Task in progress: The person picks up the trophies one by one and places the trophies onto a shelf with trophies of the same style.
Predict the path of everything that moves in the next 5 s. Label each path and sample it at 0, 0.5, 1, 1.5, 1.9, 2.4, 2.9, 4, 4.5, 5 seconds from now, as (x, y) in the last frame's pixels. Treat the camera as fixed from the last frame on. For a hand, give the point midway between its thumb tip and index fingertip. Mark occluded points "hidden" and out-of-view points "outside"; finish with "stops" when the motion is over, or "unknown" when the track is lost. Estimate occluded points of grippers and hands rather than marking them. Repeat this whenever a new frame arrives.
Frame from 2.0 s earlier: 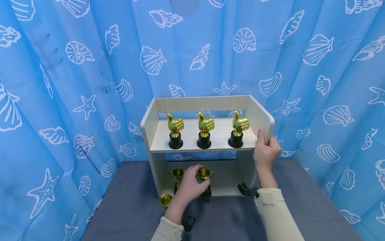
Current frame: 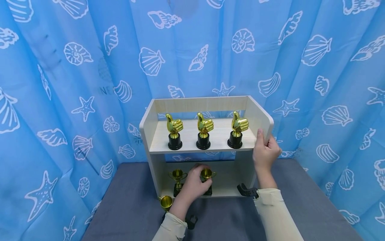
left hand: (215, 174) (215, 174) (215, 175) (216, 174) (216, 174) (215, 172) (216, 171) (209, 178) (201, 184) (197, 190)

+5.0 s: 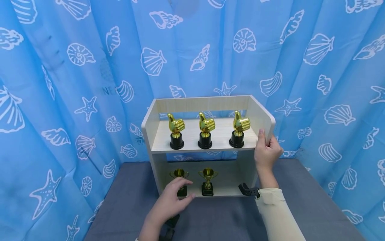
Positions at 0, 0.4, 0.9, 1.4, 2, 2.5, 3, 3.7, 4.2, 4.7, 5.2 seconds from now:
gold cup trophy with black base: (173, 220) (173, 220) (173, 220) (173, 220) (173, 220) (169, 210) (170, 210) (169, 210) (170, 210) (173, 209) (180, 208)
left hand: (199, 189) (195, 191) (191, 193) (188, 193) (184, 196) (183, 198) (182, 199) (181, 201) (181, 200) (184, 200) (191, 199)

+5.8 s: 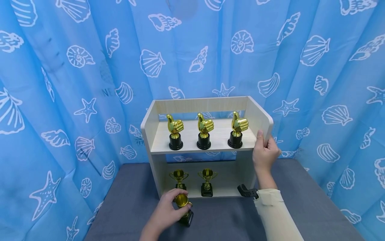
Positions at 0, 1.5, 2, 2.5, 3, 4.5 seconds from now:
gold cup trophy with black base: (183, 208) (189, 207) (190, 206) (192, 208) (193, 208) (196, 208)
left hand: (195, 199) (200, 198) (201, 197) (203, 199) (205, 199) (207, 200)

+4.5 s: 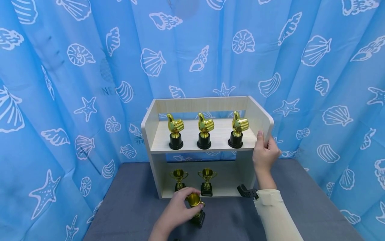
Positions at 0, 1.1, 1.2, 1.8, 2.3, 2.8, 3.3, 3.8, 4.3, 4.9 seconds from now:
gold cup trophy with black base: (196, 208) (198, 209) (198, 210) (201, 211) (202, 211) (204, 211) (205, 212) (207, 211) (208, 211) (211, 210)
left hand: (207, 199) (209, 201) (209, 201) (212, 203) (213, 204) (215, 204) (217, 204) (219, 204) (220, 204) (223, 203)

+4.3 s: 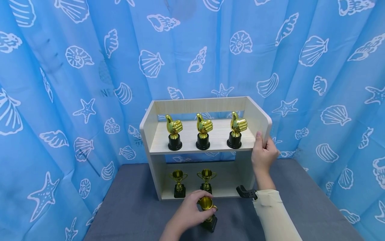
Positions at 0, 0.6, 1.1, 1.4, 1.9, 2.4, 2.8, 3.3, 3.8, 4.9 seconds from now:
gold cup trophy with black base: (208, 212) (210, 211) (212, 210) (213, 210) (215, 208) (217, 206) (219, 206) (223, 204) (224, 202) (228, 197)
left hand: (219, 204) (222, 203) (223, 202) (225, 202) (227, 201) (229, 198) (232, 197) (235, 196) (236, 194) (240, 190)

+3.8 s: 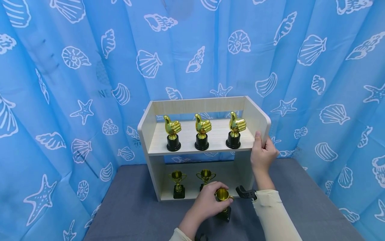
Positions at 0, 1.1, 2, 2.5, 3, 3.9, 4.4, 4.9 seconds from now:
gold cup trophy with black base: (223, 203) (227, 198) (229, 193) (229, 191) (230, 188) (232, 183) stops
left hand: (235, 195) (240, 190) (241, 187) (240, 185) (241, 182) (243, 175) (244, 174) (243, 170)

